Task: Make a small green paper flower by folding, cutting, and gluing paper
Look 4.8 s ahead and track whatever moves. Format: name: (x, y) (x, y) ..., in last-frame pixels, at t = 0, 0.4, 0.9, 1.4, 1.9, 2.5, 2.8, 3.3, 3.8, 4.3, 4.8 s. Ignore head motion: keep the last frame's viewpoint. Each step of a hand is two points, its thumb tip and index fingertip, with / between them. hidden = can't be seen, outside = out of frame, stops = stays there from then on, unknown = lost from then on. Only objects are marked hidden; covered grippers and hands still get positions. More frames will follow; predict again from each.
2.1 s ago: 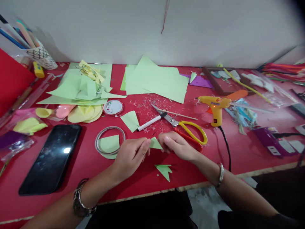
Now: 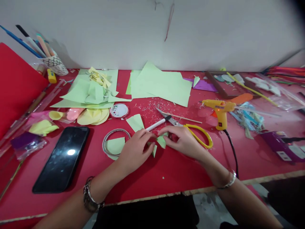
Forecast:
folded green paper triangle: (154, 150) (153, 149) (154, 149) (154, 147) (152, 151) (150, 150) (151, 150) (150, 147) (150, 145) (150, 142) (150, 148)
folded green paper triangle: (162, 141) (161, 141) (154, 141) (162, 140) (159, 146) (155, 147) (155, 148) (155, 143) (157, 141) (156, 141) (154, 145)
left hand: (153, 143)/(156, 140) (153, 148)/(157, 144) (153, 147)/(158, 137) (151, 147)/(157, 134) (151, 145)/(156, 134) (148, 142)/(156, 134) (149, 141)/(156, 133) (148, 140)/(152, 135) (154, 150)/(155, 137) (147, 142)/(152, 137) (147, 143)/(148, 142)
right hand: (164, 138)/(159, 137) (164, 139)/(159, 139) (161, 143)/(156, 143) (161, 135)/(161, 138) (157, 146)/(153, 146) (156, 153)/(154, 152) (156, 152)/(154, 150) (156, 148)/(156, 148) (160, 135)/(159, 136) (164, 145)/(152, 139) (154, 149)/(152, 147)

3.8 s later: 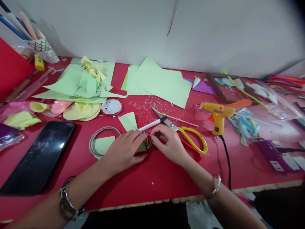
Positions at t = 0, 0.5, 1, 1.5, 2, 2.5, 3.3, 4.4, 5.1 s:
folded green paper triangle: (142, 147) (142, 144) (142, 150) (141, 146) (142, 145) (141, 146) (142, 149) (146, 161) (149, 169)
folded green paper triangle: (149, 143) (148, 144) (146, 147) (145, 143) (150, 142) (149, 145) (150, 146) (152, 152) (152, 152)
thin wooden stick: (181, 120) (181, 120) (181, 120) (181, 120) (181, 120) (181, 120) (181, 120) (181, 120) (178, 109)
left hand: (145, 153)/(148, 138) (139, 143)/(144, 139) (138, 144)/(140, 143) (134, 144)/(141, 140) (137, 142)/(143, 139) (140, 146)/(145, 139) (138, 154)/(141, 146) (139, 163)/(143, 162) (143, 174)/(147, 171)
right hand: (153, 137)/(152, 138) (157, 148)/(144, 141) (146, 152)/(143, 150) (148, 145)/(145, 146) (149, 145)/(148, 145) (148, 146)/(148, 144) (150, 143)/(147, 144) (163, 133)/(159, 133) (188, 123)/(183, 124)

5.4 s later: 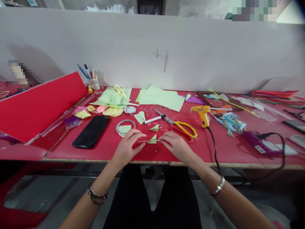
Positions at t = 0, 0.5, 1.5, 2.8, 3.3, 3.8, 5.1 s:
left hand: (143, 142)/(145, 136) (152, 144)/(153, 142) (151, 143)/(150, 142) (151, 140)/(150, 140) (151, 138)/(149, 138) (151, 138)/(150, 139) (153, 138)/(152, 135)
right hand: (162, 140)/(158, 141) (156, 142)/(153, 141) (154, 143)/(154, 141) (154, 138)/(153, 141) (154, 140)/(153, 142) (156, 138)/(154, 139) (155, 136)/(154, 138)

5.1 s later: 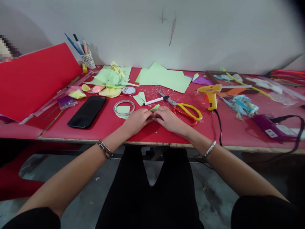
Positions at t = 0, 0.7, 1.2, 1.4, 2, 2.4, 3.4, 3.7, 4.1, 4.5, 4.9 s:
thin wooden stick: (152, 118) (154, 118) (154, 119) (154, 119) (153, 118) (153, 117) (153, 116) (152, 116) (156, 118) (155, 115) (168, 109)
left hand: (152, 120)/(152, 118) (154, 120)/(151, 119) (154, 120)/(151, 117) (154, 119)/(151, 119) (154, 119)/(150, 117) (155, 117)/(151, 118) (151, 117)/(149, 116) (147, 119)/(145, 116) (150, 120)/(150, 115) (148, 120)/(149, 114) (149, 117)/(146, 117)
right hand: (155, 119)/(154, 120) (156, 120)/(156, 120) (156, 118)/(155, 121) (157, 119)/(153, 119) (156, 118)/(155, 120) (155, 118)/(153, 117) (156, 116)/(152, 114) (158, 115)/(155, 116) (161, 117)/(160, 118) (168, 113)/(167, 114) (177, 113)/(175, 113)

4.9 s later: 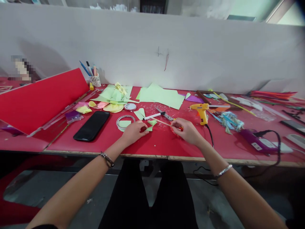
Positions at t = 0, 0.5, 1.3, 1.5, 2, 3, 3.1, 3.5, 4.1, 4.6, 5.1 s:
folded green paper triangle: (149, 129) (139, 125) (142, 124) stops
folded green paper triangle: (152, 123) (152, 123) (154, 140) (154, 140) (155, 138) (155, 135) (156, 138) (156, 135) (157, 140) (157, 137) (157, 135)
thin wooden stick: (165, 123) (155, 101) (160, 100) (161, 98) (160, 127) (157, 129) (156, 131) (151, 130) (158, 138) stops
left hand: (149, 131)/(146, 130) (141, 128)/(140, 124) (154, 137)/(151, 139) (154, 139)/(152, 138) (152, 146)/(152, 141) (150, 135)/(149, 137) (150, 138)/(149, 139) (148, 139)/(149, 140) (154, 141)/(156, 138) (156, 140)/(153, 141) (154, 140)/(153, 140)
right hand: (173, 127)/(171, 128) (162, 111)/(161, 110) (165, 110)/(165, 110) (165, 111)/(164, 111) (174, 131)/(172, 131) (170, 134)/(167, 134) (169, 136)/(166, 136) (164, 137)/(158, 135) (160, 141)/(158, 141) (161, 143)/(158, 141) (159, 139)/(157, 141)

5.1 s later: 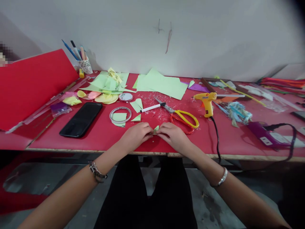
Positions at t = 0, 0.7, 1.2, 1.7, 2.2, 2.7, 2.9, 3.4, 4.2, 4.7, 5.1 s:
left hand: (152, 135)/(152, 135) (152, 133)/(151, 132) (152, 130)/(150, 130) (154, 131)/(150, 132) (153, 130)/(152, 131) (153, 130)/(153, 129) (153, 130)/(152, 131) (154, 129)/(154, 129) stops
right hand: (158, 134)/(156, 135) (157, 133)/(156, 134) (157, 131)/(156, 132) (158, 132)/(156, 133) (159, 130)/(156, 132) (160, 132)/(157, 134) (161, 131)/(158, 134) (160, 129)/(157, 132) (160, 129)/(158, 132) (159, 130)/(158, 130) (158, 128)/(156, 129)

